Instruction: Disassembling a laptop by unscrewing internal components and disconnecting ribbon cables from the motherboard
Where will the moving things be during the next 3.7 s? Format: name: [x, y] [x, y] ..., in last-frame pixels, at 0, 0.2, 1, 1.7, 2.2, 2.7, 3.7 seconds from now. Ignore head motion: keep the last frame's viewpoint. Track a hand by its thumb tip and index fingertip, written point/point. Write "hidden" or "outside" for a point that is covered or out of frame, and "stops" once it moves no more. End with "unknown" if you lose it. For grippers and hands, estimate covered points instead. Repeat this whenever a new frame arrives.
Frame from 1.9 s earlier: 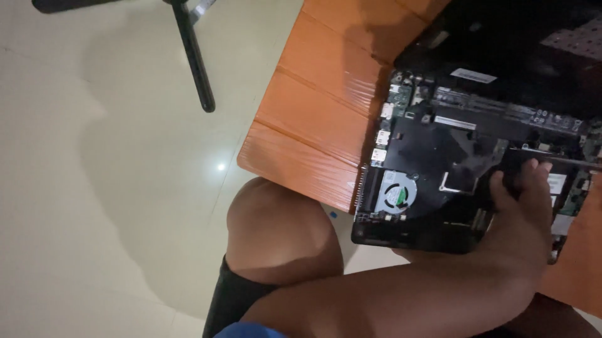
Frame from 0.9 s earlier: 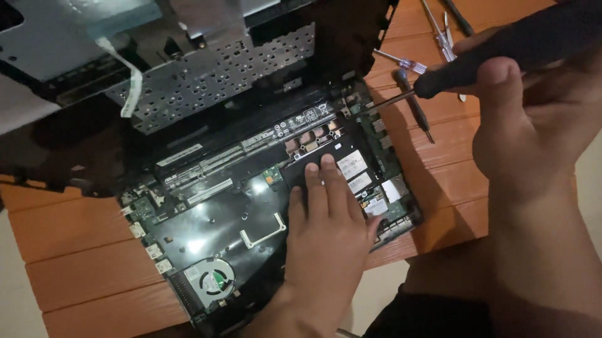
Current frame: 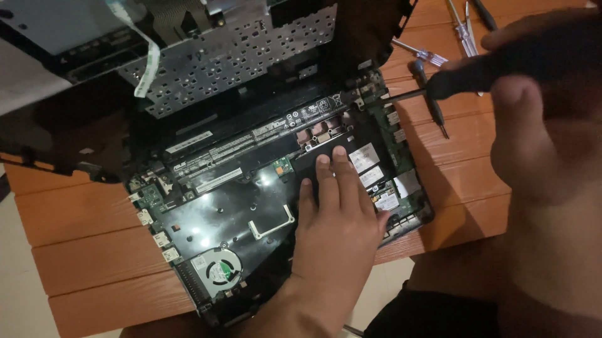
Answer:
large dark-handled screwdriver: [480, 75] [477, 84] [484, 56] [482, 63] [462, 76] [461, 77] [456, 76]
right hand: [499, 82]/[504, 42] [480, 91]/[490, 52] [527, 49]/[522, 24] [524, 60]/[520, 30] [497, 70]/[491, 41] [498, 73]/[493, 44] [481, 74]/[480, 40]

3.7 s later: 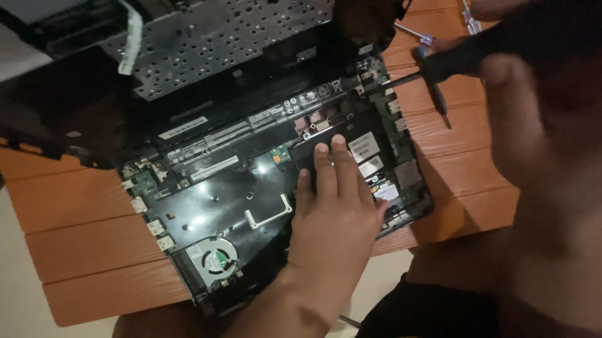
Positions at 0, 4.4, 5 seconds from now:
large dark-handled screwdriver: [463, 58] [342, 172] [291, 161]
left hand: [384, 199]/[348, 153] [330, 196]/[314, 146] [315, 180]/[256, 158]

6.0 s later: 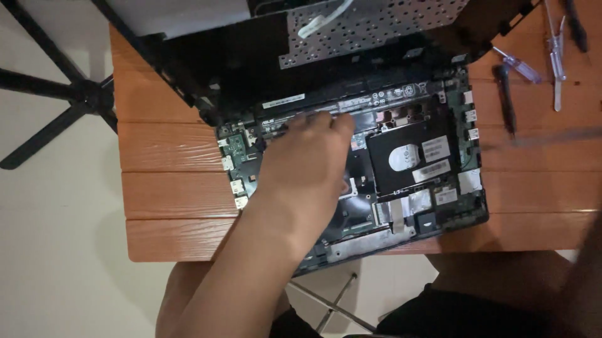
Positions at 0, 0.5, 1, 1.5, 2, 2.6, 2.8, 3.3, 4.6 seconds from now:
large dark-handled screwdriver: [569, 136] outside outside outside outside stops
metal tweezers: [559, 70] [559, 70] [559, 70] [559, 70] [543, 59] [601, 55] outside [473, 110] [484, 114]
left hand: [327, 182]/[345, 131] [317, 175]/[335, 163] [331, 192]/[344, 150] [345, 187]/[342, 150] [351, 181]/[344, 157] [354, 172]/[347, 138] [354, 173]/[350, 129] [359, 173]/[351, 101] [399, 200]/[363, 133]

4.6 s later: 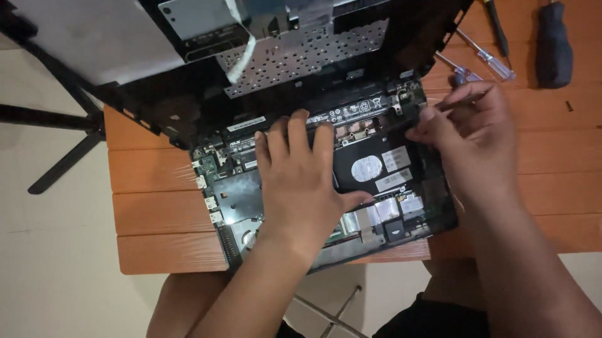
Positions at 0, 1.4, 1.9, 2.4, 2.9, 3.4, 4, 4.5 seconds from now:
metal tweezers: [433, 113] [392, 138] [398, 126] [406, 117] [488, 96] [446, 119] [448, 136] [447, 151]
right hand: [432, 105]/[452, 100] [390, 144]/[391, 148] [398, 121]/[415, 119] [418, 112]/[418, 109] [541, 85]/[517, 86] [461, 106]/[440, 137] [442, 108]/[423, 135] [456, 100]/[440, 135]

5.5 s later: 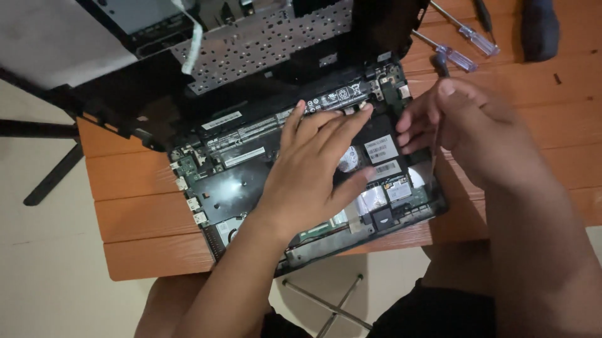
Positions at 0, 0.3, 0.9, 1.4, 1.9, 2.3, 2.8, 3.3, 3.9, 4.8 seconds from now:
metal tweezers: [436, 136] [425, 145] [437, 97] [408, 119] [393, 141] [392, 138] [397, 138] [439, 95] [444, 75] [441, 67]
black hard drive cover flap with labels: [362, 155] [364, 153] [337, 167] [337, 169] [336, 167] [334, 175] [339, 183] [333, 173] stops
left hand: [373, 173]/[369, 109] [373, 194]/[368, 108] [362, 192]/[348, 131] [359, 196]/[335, 141] [354, 194]/[337, 146] [352, 192]/[340, 149] [362, 203]/[341, 161] [324, 178]/[326, 165] [317, 178]/[327, 165] [318, 179]/[329, 166]
right hand: [440, 85]/[433, 125] [432, 94]/[422, 134] [470, 58]/[451, 78] [440, 72]/[421, 99] [411, 98]/[400, 126] [423, 88]/[405, 125] [429, 93]/[413, 119] [484, 61]/[457, 81] [479, 60]/[451, 68] [473, 62]/[447, 62]

